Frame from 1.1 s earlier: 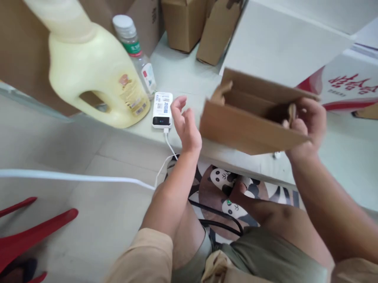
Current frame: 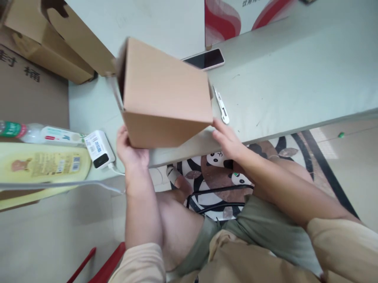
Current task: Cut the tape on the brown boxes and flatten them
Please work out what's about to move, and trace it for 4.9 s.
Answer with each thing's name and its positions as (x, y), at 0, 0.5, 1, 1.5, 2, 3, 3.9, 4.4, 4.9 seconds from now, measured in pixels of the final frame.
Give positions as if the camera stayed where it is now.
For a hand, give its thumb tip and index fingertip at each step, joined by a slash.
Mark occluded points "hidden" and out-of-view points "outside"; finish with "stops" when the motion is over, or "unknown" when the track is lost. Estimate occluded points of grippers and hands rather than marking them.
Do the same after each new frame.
brown taped cardboard box: (162, 94) (190, 98) (173, 113) (184, 114) (189, 112) (190, 110) (195, 113) (198, 113) (199, 115)
white utility knife: (221, 106) (221, 106) (221, 106) (221, 106) (221, 104) (234, 173) (247, 205) (229, 126) (240, 98)
left hand: (132, 128)/(135, 125) (167, 127)/(181, 133) (154, 135)/(156, 116) (155, 133)/(163, 117) (157, 131)/(167, 116) (158, 131)/(167, 115) (164, 135)/(171, 116) (172, 140)/(176, 118) (172, 146)/(175, 124)
right hand: (211, 132)/(199, 119) (211, 150)/(197, 129) (189, 165)/(178, 160) (222, 125)/(221, 118) (221, 122)/(214, 108) (216, 170)/(212, 170) (226, 187)/(224, 195) (216, 141)/(207, 116) (231, 125)/(228, 95)

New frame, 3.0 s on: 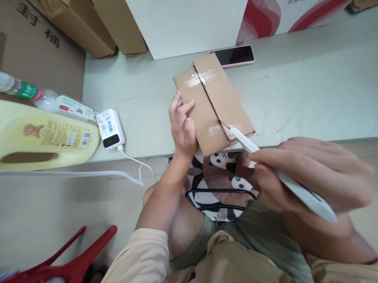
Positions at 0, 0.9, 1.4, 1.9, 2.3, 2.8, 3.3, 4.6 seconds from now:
brown taped cardboard box: (213, 104) (217, 107) (220, 108) (221, 110) (208, 105) (213, 105) (214, 101) (213, 124)
white utility knife: (278, 171) (301, 207) (276, 122) (286, 95) (249, 106) hidden hidden hidden
left hand: (189, 116)/(194, 103) (192, 122)/(197, 105) (198, 129)/(202, 108) (197, 135)/(200, 113) (185, 127)/(187, 110) (164, 113)/(176, 108) (164, 107)/(164, 109) (168, 120)/(165, 124)
right hand: (251, 166)/(250, 165) (265, 185)/(264, 193) (261, 134)/(258, 106) (272, 121)/(275, 89) (248, 117)/(243, 108) (250, 114)/(241, 119) (233, 132)/(239, 122) (275, 115)/(267, 125)

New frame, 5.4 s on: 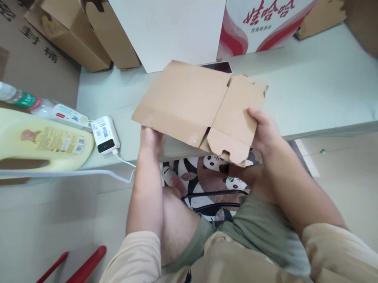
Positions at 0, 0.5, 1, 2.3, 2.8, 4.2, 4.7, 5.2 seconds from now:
brown taped cardboard box: (201, 110) (368, 86) (289, 34) stops
brown taped cardboard box: (113, 35) (113, 35) (113, 35) (113, 35) (109, 40) (207, 150) (195, 138) (211, 119)
left hand: (157, 112)/(161, 112) (184, 126)/(186, 123) (195, 127)/(193, 128) (154, 130)/(161, 129) (147, 125)/(152, 128) (174, 108)/(172, 89) (150, 103)/(156, 109) (159, 113)/(162, 106)
right hand: (245, 108)/(239, 109) (342, 124)/(366, 131) (318, 66)/(311, 67) (132, 68)/(132, 63) (106, 44)/(106, 43) (222, 125)/(218, 116) (237, 129)/(223, 109) (232, 117)/(233, 111)

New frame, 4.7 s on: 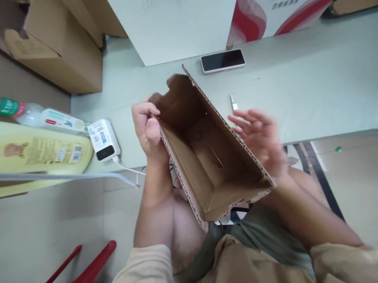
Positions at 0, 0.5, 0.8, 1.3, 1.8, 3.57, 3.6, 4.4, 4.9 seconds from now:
brown taped cardboard box: (207, 149) (225, 125) (223, 121) (217, 130) (202, 91) (185, 127) (184, 127) (182, 128) (187, 125)
white utility knife: (235, 107) (235, 107) (235, 107) (235, 107) (235, 107) (235, 107) (235, 107) (236, 132) (285, 139)
left hand: (153, 114)/(160, 118) (164, 126)/(167, 113) (182, 118)/(169, 98) (185, 113)/(188, 104) (148, 109)/(149, 103) (160, 112)/(156, 101) (158, 112)/(155, 101) (156, 116)/(152, 103) (161, 114)/(164, 112)
right hand: (268, 148)/(245, 116) (253, 124)/(254, 116) (259, 123)/(254, 116) (260, 133)/(245, 131) (235, 136)/(226, 116) (225, 162)/(212, 147) (230, 154)/(216, 140) (240, 133)/(228, 124) (272, 134)/(265, 134)

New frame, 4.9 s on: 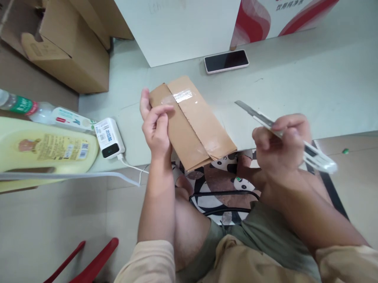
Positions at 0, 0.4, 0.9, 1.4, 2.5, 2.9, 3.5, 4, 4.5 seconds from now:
white utility knife: (288, 138) (280, 182) (259, 194) (264, 193) (297, 212) (293, 218) (323, 221) (266, 131) (253, 116)
right hand: (275, 132)/(267, 133) (252, 179)/(228, 170) (234, 183)/(218, 173) (235, 177)/(219, 169) (248, 188)/(230, 179) (249, 185)/(239, 193) (268, 194)/(246, 192) (250, 129)/(249, 118) (247, 140)/(245, 139)

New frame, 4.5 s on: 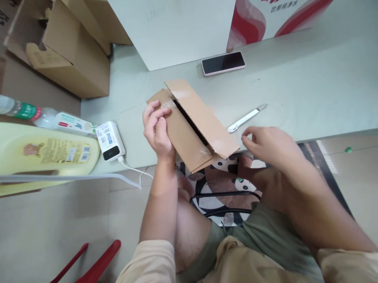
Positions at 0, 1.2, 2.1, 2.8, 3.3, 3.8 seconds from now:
brown taped cardboard box: (193, 126) (199, 120) (198, 119) (184, 117) (187, 107) (195, 97)
left hand: (160, 115)/(168, 112) (165, 114)/(174, 110) (166, 116)/(175, 110) (152, 118)/(158, 112) (163, 111)/(163, 110) (163, 118)/(162, 118)
right hand: (244, 140)/(243, 139) (172, 267)/(146, 240) (170, 251)/(154, 216) (270, 121)/(244, 139) (227, 131)/(221, 130) (232, 128)/(234, 109)

